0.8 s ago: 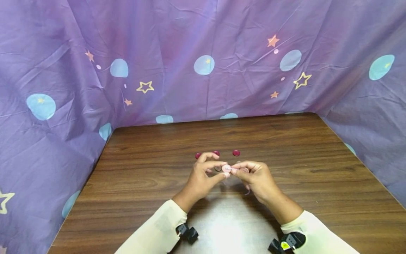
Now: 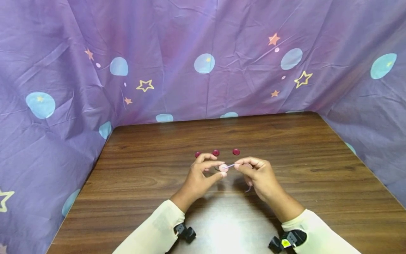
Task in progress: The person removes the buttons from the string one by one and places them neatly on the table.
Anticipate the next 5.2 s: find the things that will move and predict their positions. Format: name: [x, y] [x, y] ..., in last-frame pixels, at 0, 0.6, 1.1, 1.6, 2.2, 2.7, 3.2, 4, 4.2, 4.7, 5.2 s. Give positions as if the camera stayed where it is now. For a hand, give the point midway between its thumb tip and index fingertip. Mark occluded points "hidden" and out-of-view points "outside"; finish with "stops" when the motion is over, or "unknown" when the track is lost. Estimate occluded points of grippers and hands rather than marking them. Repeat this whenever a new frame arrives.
pink button: [223, 168] [223, 169] [223, 169] [223, 169] [220, 171] [218, 174] [220, 179] stops
purple string: [233, 165] [239, 164] [246, 163] [254, 162] [257, 161] [256, 161] [256, 162] [256, 162] [262, 162] [265, 152] [264, 162]
left hand: [230, 167] [230, 168] [230, 168] [230, 169] [226, 170] [224, 173] [226, 178] stops
right hand: [241, 164] [249, 163] [256, 161] [265, 160] [266, 160] [265, 161] [265, 161] [265, 162] [268, 158] [274, 155] [271, 153]

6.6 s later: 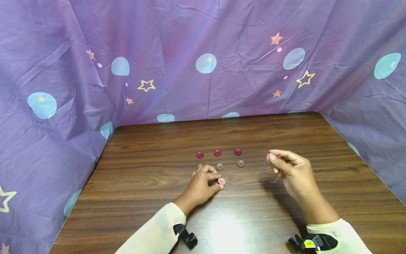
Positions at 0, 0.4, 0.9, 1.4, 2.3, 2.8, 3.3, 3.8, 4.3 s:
pink button: [270, 157] [272, 156] [272, 155] [273, 156] [267, 158] [264, 158] stops
left hand: [228, 180] [227, 180] [228, 179] [228, 179] [227, 174] [232, 170] [237, 166] [246, 161] [257, 159]

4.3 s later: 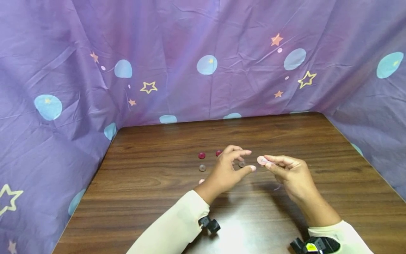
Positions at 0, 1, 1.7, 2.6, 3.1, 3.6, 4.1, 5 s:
pink button: [262, 160] [261, 161] [258, 163] [256, 165] [250, 167] [243, 169] [242, 177] [243, 181]
purple string: [266, 162] [266, 162] [267, 159] [281, 153] [285, 150] [285, 150] [284, 150] [281, 152]
left hand: [257, 159] [266, 162] [263, 163] [262, 166] [255, 168] [249, 169] [248, 177] [248, 179]
right hand: [268, 159] [269, 160] [275, 157] [290, 149] [294, 148] [294, 148] [293, 149] [289, 151]

